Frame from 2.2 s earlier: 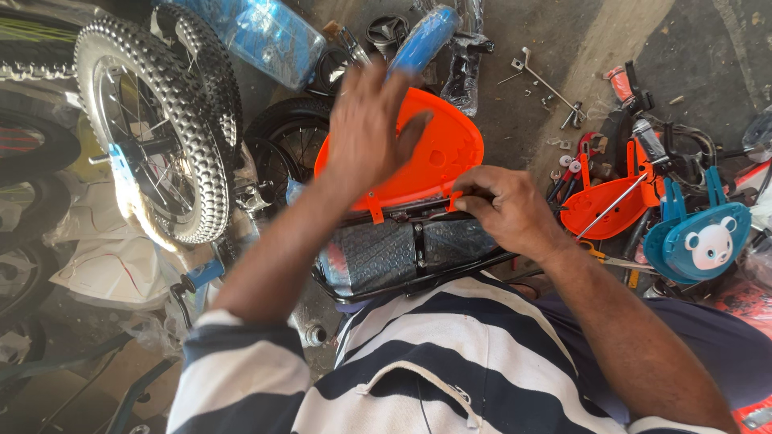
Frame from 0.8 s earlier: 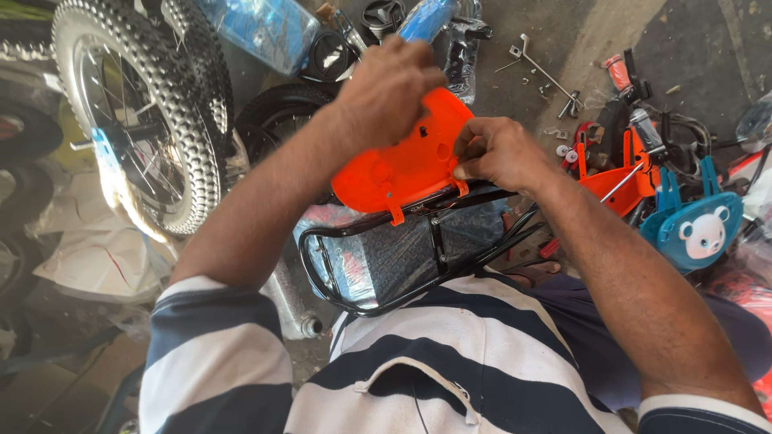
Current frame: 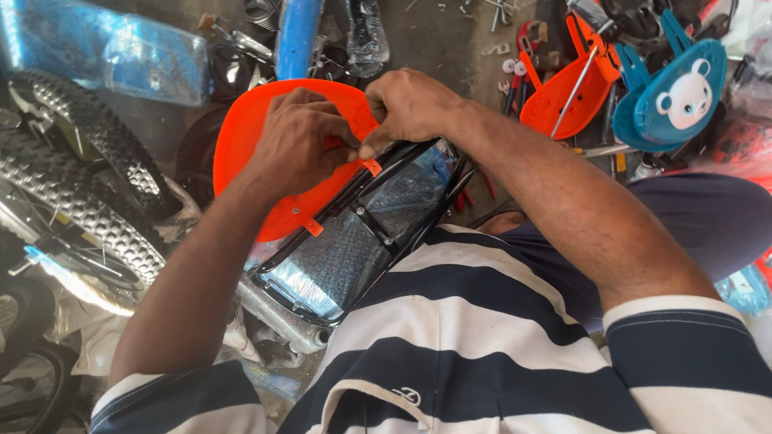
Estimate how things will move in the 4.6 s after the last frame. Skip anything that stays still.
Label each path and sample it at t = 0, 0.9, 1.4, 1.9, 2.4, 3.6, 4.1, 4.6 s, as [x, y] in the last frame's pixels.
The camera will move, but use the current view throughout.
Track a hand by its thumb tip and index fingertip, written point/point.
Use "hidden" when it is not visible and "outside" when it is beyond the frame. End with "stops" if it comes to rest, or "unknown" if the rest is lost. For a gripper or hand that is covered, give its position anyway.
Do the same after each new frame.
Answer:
black bicycle carrier rack with wrapped seat: [358, 229] [359, 234] [346, 232] [353, 242] [357, 239] [359, 241] stops
red-handled screwdriver: hidden hidden hidden [542, 46] [384, 136] [370, 146] [393, 143] [385, 143]
right hand: [368, 158]/[394, 123] [458, 181]/[462, 172] [464, 181]/[467, 171] [562, 70]/[551, 45] [407, 138]/[389, 138] [394, 151]/[390, 147] [410, 145]/[419, 134] [411, 153]/[390, 144]

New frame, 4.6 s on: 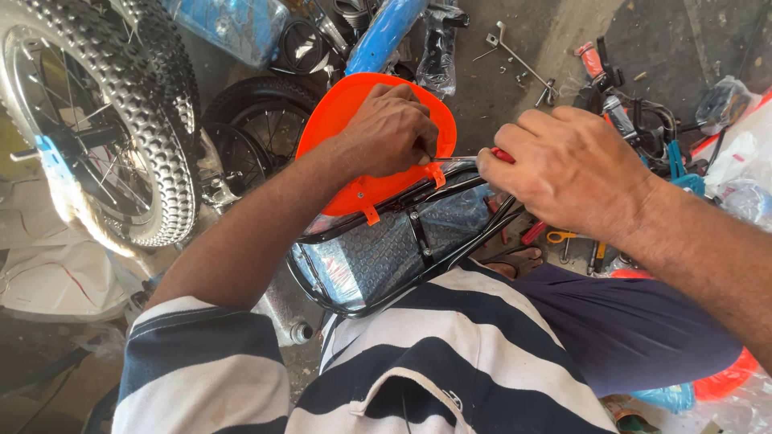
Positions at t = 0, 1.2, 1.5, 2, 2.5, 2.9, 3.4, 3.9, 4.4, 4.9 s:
orange plastic bear-face plate: [369, 145] [374, 141] [380, 144] [402, 133] [402, 162] [382, 173] [382, 192] [388, 196] [400, 211] [405, 209]
black bicycle carrier rack with wrapped seat: [396, 245] [400, 246] [403, 240] [409, 237] [414, 244] [419, 244] [424, 253] [430, 254] [448, 251] [450, 242]
red-handled screwdriver: [489, 158] [473, 161] [519, 149] [526, 188] [526, 181] [533, 230] [516, 235] [517, 236] [514, 253] [547, 229]
left hand: [421, 159]/[425, 156] [423, 157]/[429, 155] [428, 160]/[436, 148] [400, 55]/[412, 63] [473, 75]/[489, 124] [439, 51]/[465, 115] [435, 52]/[468, 122] [434, 54]/[473, 126] [443, 57]/[483, 133] [488, 81]/[495, 142]
right hand: [509, 175]/[492, 161] [491, 170]/[509, 162] [522, 176]/[536, 152] [507, 188]/[518, 177] [506, 188]/[512, 178] [541, 255]/[543, 216] [524, 263]/[528, 231] [528, 264]/[528, 237] [529, 262]/[504, 245] [554, 255]/[559, 222]

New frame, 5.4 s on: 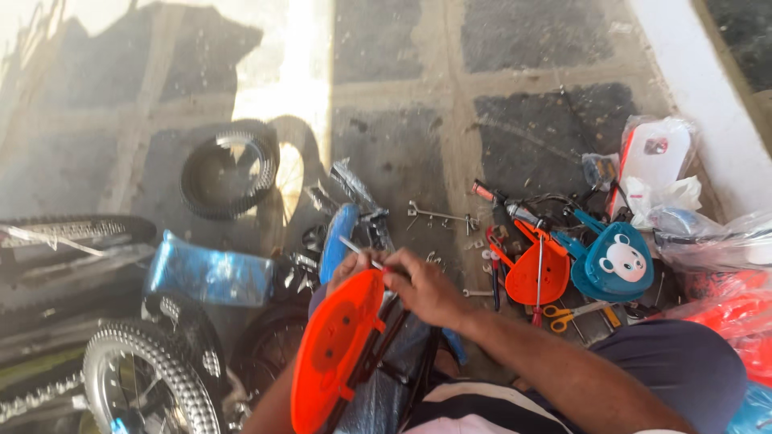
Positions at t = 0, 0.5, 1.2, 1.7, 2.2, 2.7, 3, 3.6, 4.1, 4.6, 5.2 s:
orange plastic bear-face plate: [337, 347] [320, 345] [335, 341] [329, 338] [338, 333] [338, 334] [338, 334] [335, 337] [337, 348] [333, 362] [333, 365]
black bicycle carrier rack with wrapped seat: [392, 374] [389, 371] [397, 373] [389, 380] [391, 386] [392, 385] [392, 384] [386, 389] [379, 390] [383, 381] [382, 380]
red-handled screwdriver: [376, 264] [379, 260] [393, 258] [402, 256] [376, 250] [376, 249] [376, 249] [366, 263] [389, 247] [434, 345] [428, 344]
left hand: [369, 270]/[386, 255] [360, 273]/[371, 259] [352, 304]/[360, 292] [348, 286]/[350, 277] [335, 248]/[333, 244] [336, 249]/[337, 248] [340, 247]/[342, 248] [343, 253]/[360, 257] [343, 267]/[370, 289] [327, 260]/[362, 284] [325, 262]/[362, 286]
right hand: [387, 274]/[388, 264] [385, 271]/[392, 263] [390, 274]/[393, 264] [409, 262]/[413, 252] [392, 261]/[385, 243] [394, 262]/[389, 245] [388, 261]/[385, 242] [377, 269]/[374, 264] [398, 258]/[395, 245] [459, 361]/[442, 339] [448, 360]/[429, 335]

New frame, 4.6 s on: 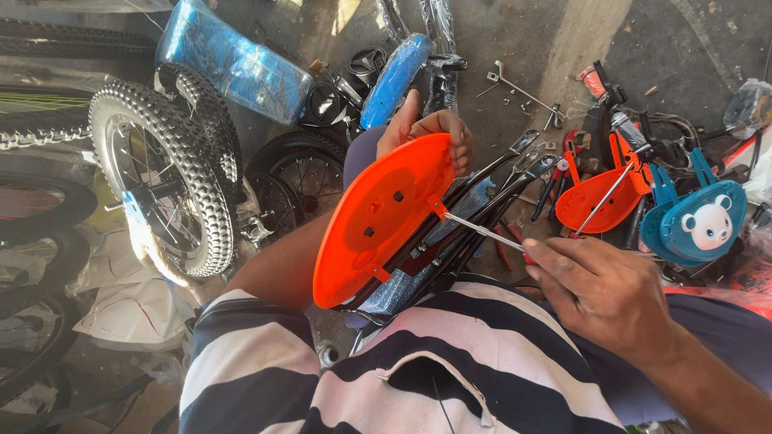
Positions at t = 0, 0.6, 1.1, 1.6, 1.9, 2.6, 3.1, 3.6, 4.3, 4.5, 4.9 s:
orange plastic bear-face plate: [382, 217] [382, 221] [393, 228] [394, 224] [396, 224] [400, 222] [402, 223] [397, 221] [399, 219] stops
black bicycle carrier rack with wrapped seat: [432, 256] [432, 255] [438, 251] [442, 245] [447, 245] stops
left hand: [410, 94]/[450, 142] [408, 95]/[450, 145] [417, 100]/[460, 152] [421, 97]/[464, 151] [425, 99]/[465, 150] [431, 102]/[470, 151] stops
right hand: [534, 271]/[530, 243] [520, 265]/[515, 233] [519, 283]/[514, 240] [524, 278]/[522, 252] [523, 282]/[528, 245] [530, 279]/[530, 251] [522, 269]/[523, 248] [527, 279]/[526, 251] [527, 271]/[528, 249] [525, 263]/[523, 244] [527, 273]/[530, 245]

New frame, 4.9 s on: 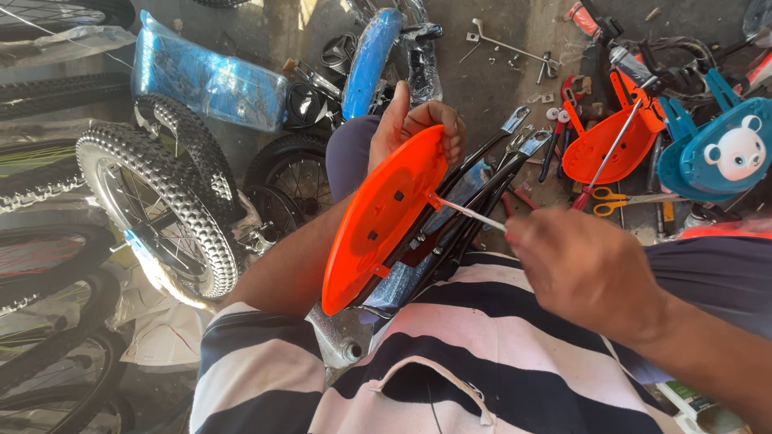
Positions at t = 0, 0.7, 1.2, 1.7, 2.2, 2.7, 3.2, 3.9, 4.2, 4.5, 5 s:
orange plastic bear-face plate: [385, 216] [383, 144] [388, 148] [389, 142] [388, 142] [395, 138] [429, 105] [462, 58] [497, 21] [566, 24] [543, 21]
black bicycle carrier rack with wrapped seat: [439, 231] [378, 258] [370, 260] [380, 250] [380, 250] [385, 241] [441, 196] [469, 158] [504, 84] [546, 70] [561, 70]
red-handled screwdriver: [499, 227] [487, 204] [465, 210] [476, 178] [473, 170] [492, 173] [541, 166] hidden hidden hidden hidden
left hand: [395, 85]/[445, 133] [299, 92]/[369, 108] [416, 178]/[393, 161] [410, 181]/[398, 158] [410, 185]/[399, 156] [412, 182]/[400, 161] [428, 198]/[411, 182] [429, 110]/[416, 103] [410, 32]/[404, 32] [469, 69]/[466, 42] [492, 105]/[480, 97]
right hand: [520, 255]/[518, 226] [504, 225]/[492, 200] [478, 229]/[466, 206] [502, 193]/[487, 175] [499, 180]/[480, 174] [506, 184]/[498, 163] [537, 179]/[545, 167] [496, 198]/[501, 168] [532, 159]/[540, 123] [529, 150]/[553, 116] [541, 122]/[560, 93]

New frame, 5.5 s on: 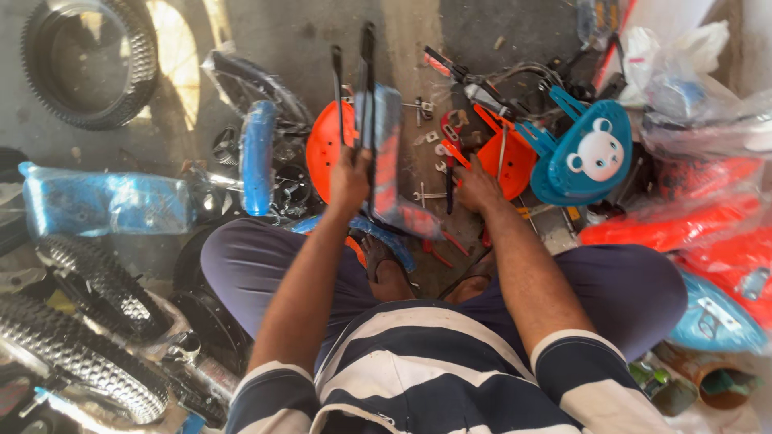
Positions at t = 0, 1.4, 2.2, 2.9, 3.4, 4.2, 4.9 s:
orange plastic bear-face plate: [330, 147] [300, 198] [300, 198] [300, 198] [300, 198] [329, 173] [333, 180]
black bicycle carrier rack with wrapped seat: [384, 157] [389, 255] [389, 255] [389, 255] [389, 255] [375, 173] [380, 162]
orange plastic bear-face plate: [507, 160] [396, 165] [434, 133] [387, 119] [468, 142] [478, 142] [480, 145]
left hand: [369, 151]/[364, 154] [346, 168]/[338, 146] [383, 168]/[360, 125] [383, 192]/[372, 183] [427, 230]/[423, 216] [389, 189]/[394, 178] [420, 191]/[417, 176]
right hand: [457, 190]/[455, 171] [433, 199]/[444, 159] [462, 188]/[454, 155] [446, 157]/[436, 146] [468, 171]/[468, 140] [466, 170]/[469, 143] [459, 174]/[474, 148]

